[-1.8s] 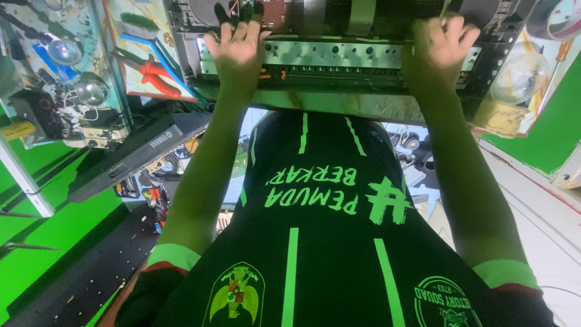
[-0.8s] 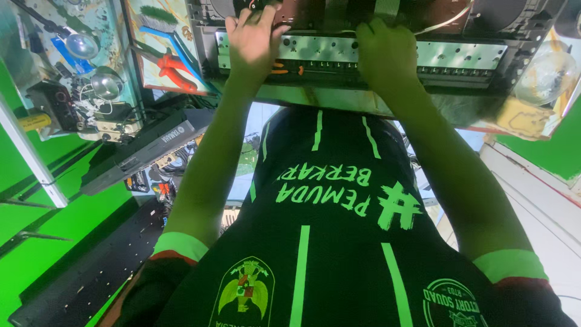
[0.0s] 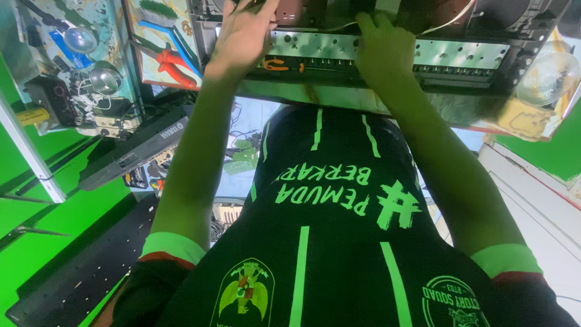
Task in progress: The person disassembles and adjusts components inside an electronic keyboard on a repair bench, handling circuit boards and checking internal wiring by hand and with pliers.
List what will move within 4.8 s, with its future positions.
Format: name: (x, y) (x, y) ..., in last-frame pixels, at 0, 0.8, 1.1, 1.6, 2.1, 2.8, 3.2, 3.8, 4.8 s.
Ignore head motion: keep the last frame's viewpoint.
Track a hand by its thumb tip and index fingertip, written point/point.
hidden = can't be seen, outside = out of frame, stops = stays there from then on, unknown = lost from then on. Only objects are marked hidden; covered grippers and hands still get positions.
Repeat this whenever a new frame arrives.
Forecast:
right hand: (363, 40)/(360, 14) (360, 35)/(357, 19) (358, 34)/(357, 17) (364, 17)/(358, 5) (364, 21)/(359, 11) (380, 64)/(380, 58) (383, 64)/(396, 40) (367, 64)/(387, 40) (370, 60)/(390, 34)

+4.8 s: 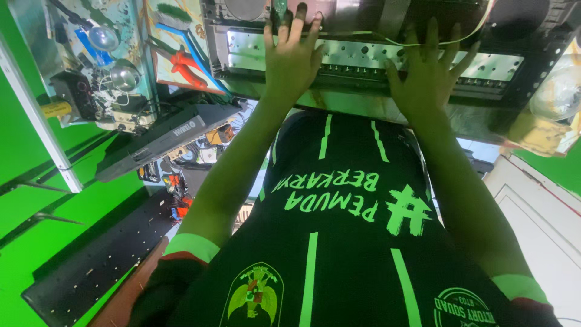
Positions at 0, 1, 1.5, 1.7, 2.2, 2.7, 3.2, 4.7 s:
long brown circuit board: (372, 18) (359, 10) (353, 7) (355, 9) (355, 13) (356, 11) (351, 10) (346, 25)
thin white wire: (457, 41) (443, 15) (439, 3) (440, 3) (439, 8) (444, 8) (436, 15) (405, 44)
left hand: (321, 43)/(314, 17) (319, 35)/(321, 20) (310, 22)/outside (315, 25)/(307, 10) (328, 18)/(325, 15) (320, 23)/(314, 23) (291, 30)/(286, 12) (288, 49)/(288, 36)
right hand: (386, 62)/(408, 35) (383, 37)/(386, 21) (389, 25)/(393, 18) (384, 26)/(391, 16) (383, 27)/(387, 8) (386, 25)/(383, 12) (395, 27)/(393, 4) (376, 63)/(384, 35)

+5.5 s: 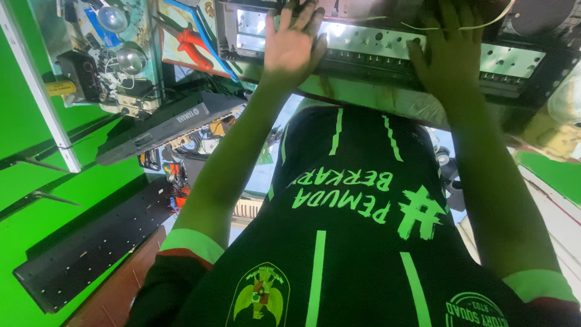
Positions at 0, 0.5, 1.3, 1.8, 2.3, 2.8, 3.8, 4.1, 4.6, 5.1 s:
long brown circuit board: (389, 11) (391, 6) (411, 14) (405, 14) (409, 11) (407, 13) (399, 8) (386, 6) (383, 14) (384, 9)
left hand: (323, 36)/(317, 6) (312, 42)/(310, 6) (326, 37)/(328, 5) (322, 46)/(329, 13) (319, 49)/(331, 13) (322, 50)/(331, 16) (285, 24)/(297, 6) (284, 14)/(293, 7) (318, 25)/(316, 10) (323, 26)/(328, 10)
right hand: (419, 49)/(428, 25) (413, 54)/(429, 29) (331, 36)/(349, 7) (334, 46)/(343, 13) (336, 48)/(341, 11) (332, 51)/(341, 14) (389, 35)/(395, 14) (401, 35)/(397, 31) (400, 12)/(400, 2) (396, 14)/(389, 6)

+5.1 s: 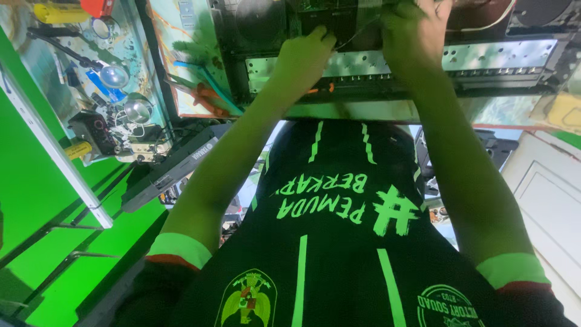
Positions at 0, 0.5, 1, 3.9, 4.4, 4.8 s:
long brown circuit board: (381, 29) (377, 23) (369, 24) hidden hidden hidden
left hand: (327, 54)/(329, 40) (327, 48)/(322, 44) (319, 41)/(321, 23) unknown
right hand: (393, 32)/(385, 26) (383, 40)/(383, 31) (379, 39)/(375, 24) unknown

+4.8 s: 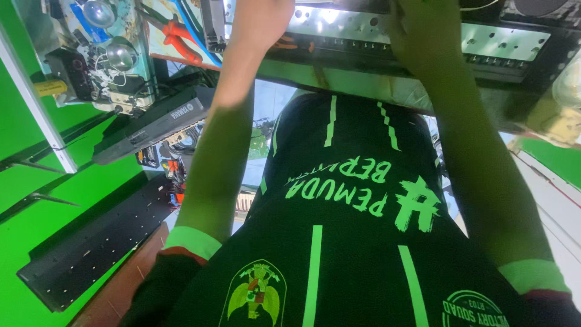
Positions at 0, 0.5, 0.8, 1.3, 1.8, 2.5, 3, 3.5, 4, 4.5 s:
right hand: (395, 15)/(395, 10) (444, 43)/(456, 24) (441, 30)/outside (440, 33)/(458, 1) (434, 38)/(454, 2) (423, 62)/(454, 17) (419, 46)/outside (430, 32)/outside (421, 23)/outside (387, 52)/(393, 13)

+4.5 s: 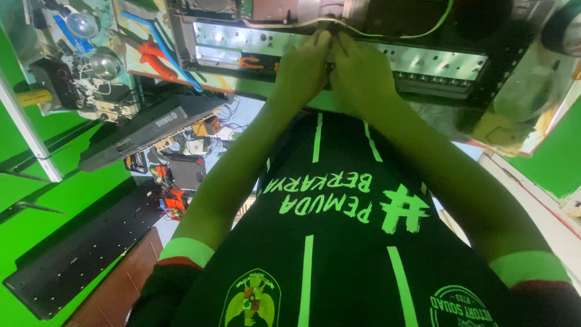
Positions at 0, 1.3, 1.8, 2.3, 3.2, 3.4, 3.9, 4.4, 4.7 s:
left hand: (322, 63)/(325, 44) (293, 53)/(292, 11) (298, 55)/(294, 14) (296, 61)/(291, 14) (298, 25)/(298, 11) (296, 12)/(298, 4) (289, 20)/(288, 12) (287, 46)/(282, 40) (275, 33)/(275, 18)
right hand: (339, 80)/(340, 46) (340, 49)/(346, 30) (339, 48)/(344, 36) (330, 44)/(344, 28) (396, 37)/(393, 40) (423, 29)/(418, 23) (452, 30)/(457, 6) (436, 50)/(436, 34) (397, 41)/(401, 27)

